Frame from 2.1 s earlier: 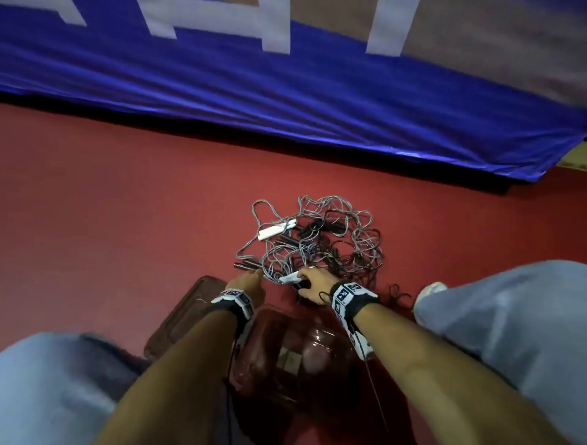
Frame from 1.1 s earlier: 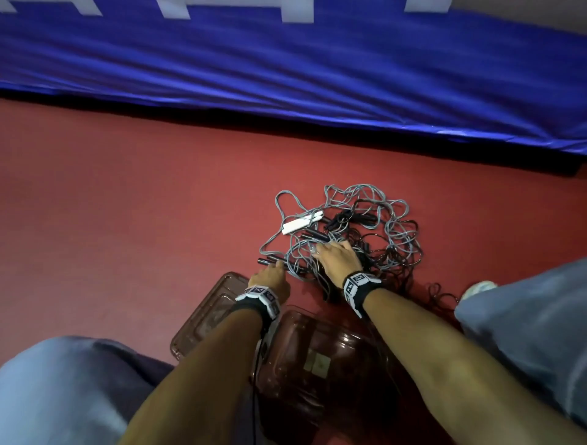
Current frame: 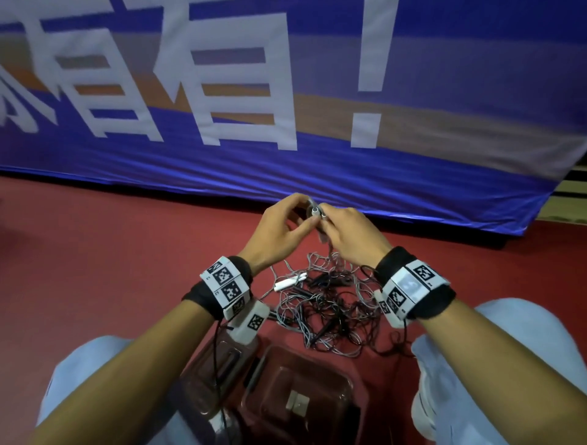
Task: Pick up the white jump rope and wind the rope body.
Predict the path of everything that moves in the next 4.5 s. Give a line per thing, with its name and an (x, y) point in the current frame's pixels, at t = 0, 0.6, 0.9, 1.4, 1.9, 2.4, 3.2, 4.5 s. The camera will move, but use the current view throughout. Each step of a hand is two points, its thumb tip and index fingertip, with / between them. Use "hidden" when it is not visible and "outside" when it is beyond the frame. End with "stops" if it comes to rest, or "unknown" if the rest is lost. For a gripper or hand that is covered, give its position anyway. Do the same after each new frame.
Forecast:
jump rope with white handles and gray cord: (316, 213) (304, 229) (302, 232) (303, 220) (303, 208) (325, 194) (305, 242) (298, 255)
left hand: (318, 217)/(316, 211) (267, 222)/(277, 214) (277, 228)/(275, 230) (287, 185)/(272, 211) (283, 188)/(269, 212) (307, 213)/(311, 239) (285, 241)/(281, 231) (279, 253)/(271, 257)
right hand: (317, 221)/(319, 226) (296, 239)/(309, 242) (301, 242)/(319, 255) (300, 229)/(311, 249) (299, 224)/(308, 245) (320, 194)/(308, 210) (298, 247)/(310, 270) (305, 257)/(317, 263)

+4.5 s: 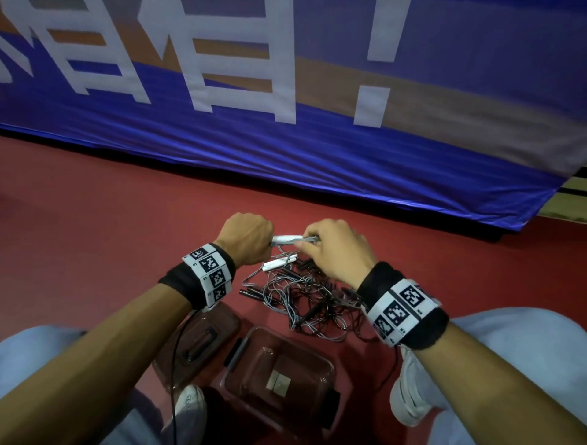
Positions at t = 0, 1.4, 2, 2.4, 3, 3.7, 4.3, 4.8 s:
jump rope with white handles and gray cord: (286, 239) (303, 233) (311, 247) (304, 240) (301, 212) (306, 243) (299, 239) (291, 236)
left hand: (266, 236)/(257, 239) (292, 233)/(282, 237) (296, 236)/(285, 237) (301, 213)/(285, 219) (301, 193)/(281, 206) (289, 239)/(278, 241) (289, 220)/(271, 224) (294, 204)/(270, 214)
right hand: (293, 242)/(306, 251) (312, 232)/(316, 234) (300, 234)/(334, 242) (291, 217)/(312, 246) (299, 215)/(282, 228) (305, 225)/(328, 241) (300, 222)/(310, 249) (295, 218)/(277, 252)

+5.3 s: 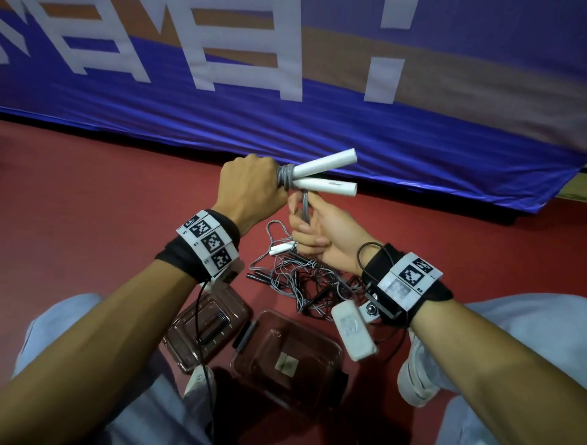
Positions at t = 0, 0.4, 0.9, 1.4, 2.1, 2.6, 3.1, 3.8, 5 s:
jump rope with white handles and gray cord: (293, 177) (291, 205) (308, 220) (305, 235) (302, 233) (298, 184) (298, 203) (308, 245) (298, 217)
left hand: (283, 179)/(267, 186) (280, 210)/(268, 212) (289, 213)/(279, 219) (291, 223)/(272, 225) (311, 205)/(283, 210) (297, 185)/(278, 192) (282, 208)/(274, 209) (296, 246)/(282, 243) (273, 209)/(263, 208)
right hand: (302, 191)/(292, 209) (295, 218)/(304, 235) (307, 225)/(340, 222) (302, 238)/(323, 247) (303, 223)/(301, 266) (302, 197)/(294, 214) (306, 221)/(303, 238) (315, 260)/(336, 250) (290, 235)/(310, 228)

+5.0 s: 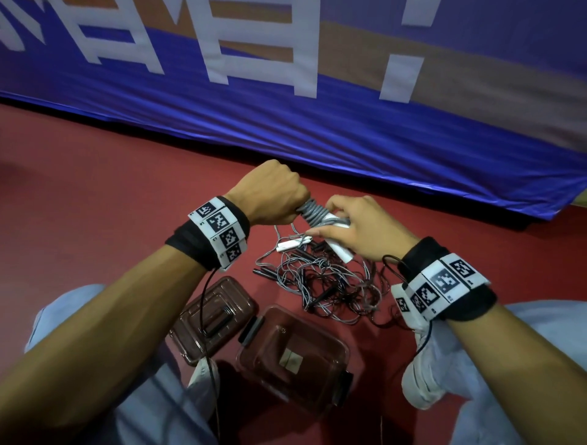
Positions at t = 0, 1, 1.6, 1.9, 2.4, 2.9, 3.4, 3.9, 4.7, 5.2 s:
jump rope with white handles and gray cord: (315, 214) (315, 212) (314, 183) (315, 208) (322, 224) (310, 225) (313, 201) (312, 184) (315, 228) (304, 226)
left hand: (288, 205)/(279, 203) (322, 178)/(293, 195) (319, 197)/(288, 194) (296, 214)/(288, 216) (305, 214)/(295, 213) (319, 193)/(290, 197) (314, 165)/(289, 189) (298, 192)/(283, 194) (298, 217)/(286, 218) (311, 191)/(282, 196)
right hand: (307, 231)/(326, 225) (327, 195)/(302, 243) (323, 194)/(303, 207) (330, 226)/(321, 235) (323, 239)/(337, 220) (315, 239)/(311, 252) (334, 188)/(310, 232) (321, 196)/(310, 210) (324, 237)/(348, 225) (305, 252)/(306, 251)

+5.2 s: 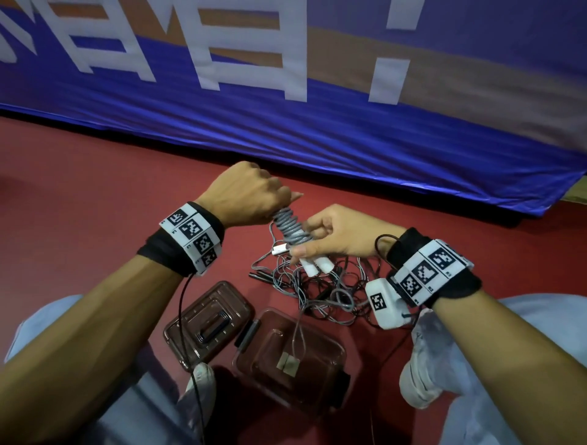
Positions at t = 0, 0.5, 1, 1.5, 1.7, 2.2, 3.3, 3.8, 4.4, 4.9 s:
jump rope with white handles and gray cord: (292, 228) (296, 198) (295, 195) (309, 222) (313, 225) (304, 199) (299, 196) (285, 215) (284, 217) (282, 182)
left hand: (298, 193)/(270, 199) (298, 168)/(274, 194) (269, 203)/(261, 205) (283, 223)/(274, 228) (285, 219)/(278, 220) (278, 196)/(263, 200) (268, 200)/(260, 202) (254, 200)/(244, 199) (278, 185)/(254, 195) (256, 188)/(246, 186)
right hand: (293, 254)/(295, 253) (312, 196)/(297, 227) (309, 211)/(299, 213) (328, 207)/(331, 234) (322, 210)/(344, 228) (328, 166)/(345, 200) (317, 199)/(326, 203) (292, 229)/(303, 214) (300, 232)/(288, 243) (320, 168)/(280, 205)

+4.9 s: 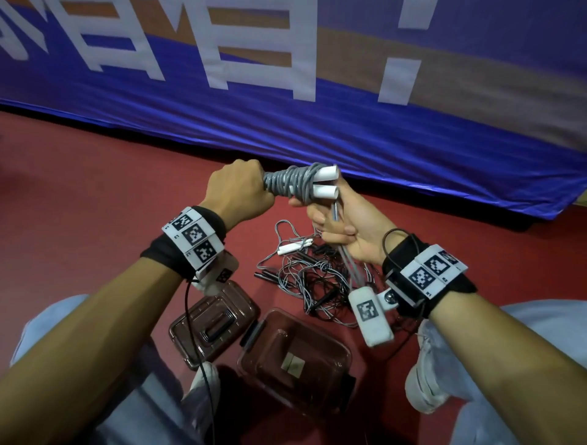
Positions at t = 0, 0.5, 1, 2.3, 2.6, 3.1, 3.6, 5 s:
jump rope with white handles and gray cord: (293, 183) (310, 234) (313, 250) (335, 243) (335, 251) (315, 169) (314, 196) (329, 218)
left hand: (266, 188)/(256, 186) (291, 235)/(274, 241) (293, 232)/(285, 233) (303, 221)/(285, 221) (303, 228)/(287, 227) (294, 191)/(279, 203) (287, 206)/(276, 206) (330, 205)/(318, 217)
right hand: (331, 169)/(291, 205) (331, 209)/(326, 238) (320, 241)/(332, 266) (314, 221)/(341, 229) (313, 223)/(354, 228) (303, 193)/(304, 224) (283, 237)/(284, 230) (335, 186)/(327, 169)

